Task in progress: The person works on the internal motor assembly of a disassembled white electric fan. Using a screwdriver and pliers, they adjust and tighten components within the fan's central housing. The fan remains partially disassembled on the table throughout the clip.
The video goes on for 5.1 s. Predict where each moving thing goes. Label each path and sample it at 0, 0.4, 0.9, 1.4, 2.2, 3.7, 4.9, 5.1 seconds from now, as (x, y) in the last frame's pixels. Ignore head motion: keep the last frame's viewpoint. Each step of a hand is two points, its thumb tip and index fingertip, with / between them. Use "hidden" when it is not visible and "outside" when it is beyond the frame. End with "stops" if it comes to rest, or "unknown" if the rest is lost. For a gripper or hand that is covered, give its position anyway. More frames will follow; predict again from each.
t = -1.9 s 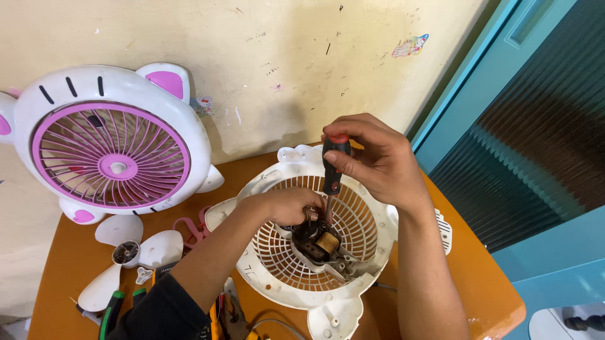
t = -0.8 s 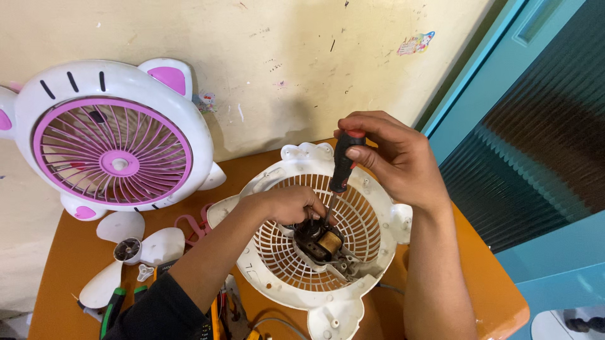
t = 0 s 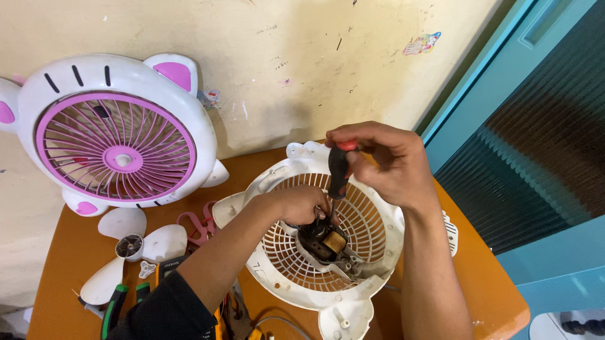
red and black screwdriver: (337, 181) (341, 184) (348, 185) (347, 196) (342, 202) (346, 191) (345, 190) (351, 189)
left hand: (314, 217)/(329, 220) (317, 217)/(333, 223) (320, 220)/(327, 220) (314, 213)/(329, 227) (327, 215)/(326, 224) (320, 219)/(330, 229) stops
right hand: (350, 161)/(341, 139) (353, 165)/(344, 142) (348, 176)/(343, 143) (353, 193)/(348, 168) (353, 193)/(347, 174) (350, 167)/(344, 149) (346, 174)/(338, 149) (356, 166)/(345, 144)

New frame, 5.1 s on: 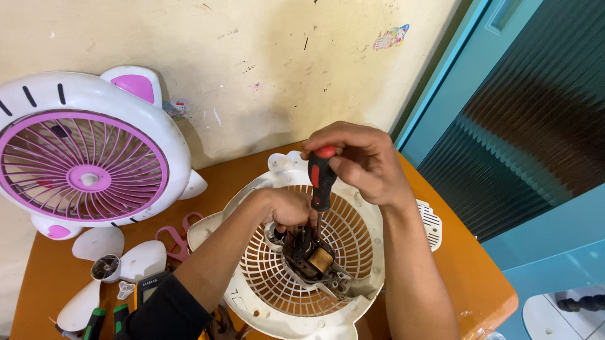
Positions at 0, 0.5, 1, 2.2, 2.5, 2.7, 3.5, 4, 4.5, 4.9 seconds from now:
right hand: (324, 168)/(311, 146) (317, 172)/(311, 149) (333, 160)/(313, 142) (312, 174)/(309, 141) (326, 164)/(321, 135) (325, 186)/(315, 155) (317, 179)/(312, 154) (326, 171)/(316, 157) (319, 179)/(312, 155) (324, 187)/(316, 154)

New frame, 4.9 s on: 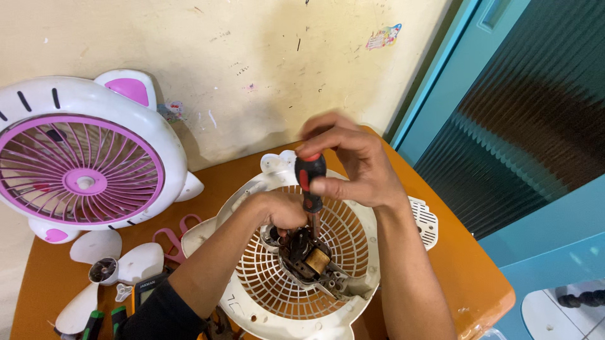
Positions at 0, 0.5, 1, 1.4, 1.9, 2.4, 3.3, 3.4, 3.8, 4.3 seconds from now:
red and black screwdriver: (312, 195) (315, 193) (315, 192) (316, 194) (314, 190) (324, 181) (371, 163) (370, 165) (370, 167) (355, 176)
left hand: (301, 223)/(316, 232) (302, 225)/(313, 233) (300, 225)/(314, 233) (304, 221)/(319, 233) (303, 223)/(308, 229) (305, 239)/(316, 234) (315, 236)/(306, 229) (323, 235)/(307, 227) (304, 227)/(324, 235) (312, 243)/(311, 231)
right hand: (316, 186)/(307, 154) (312, 172)/(308, 145) (321, 171)/(311, 147) (314, 180)/(310, 152) (315, 171)/(307, 144) (334, 148)/(332, 125) (386, 99)/(381, 82) (386, 100)/(381, 83) (381, 100)/(374, 89) (359, 100)/(342, 99)

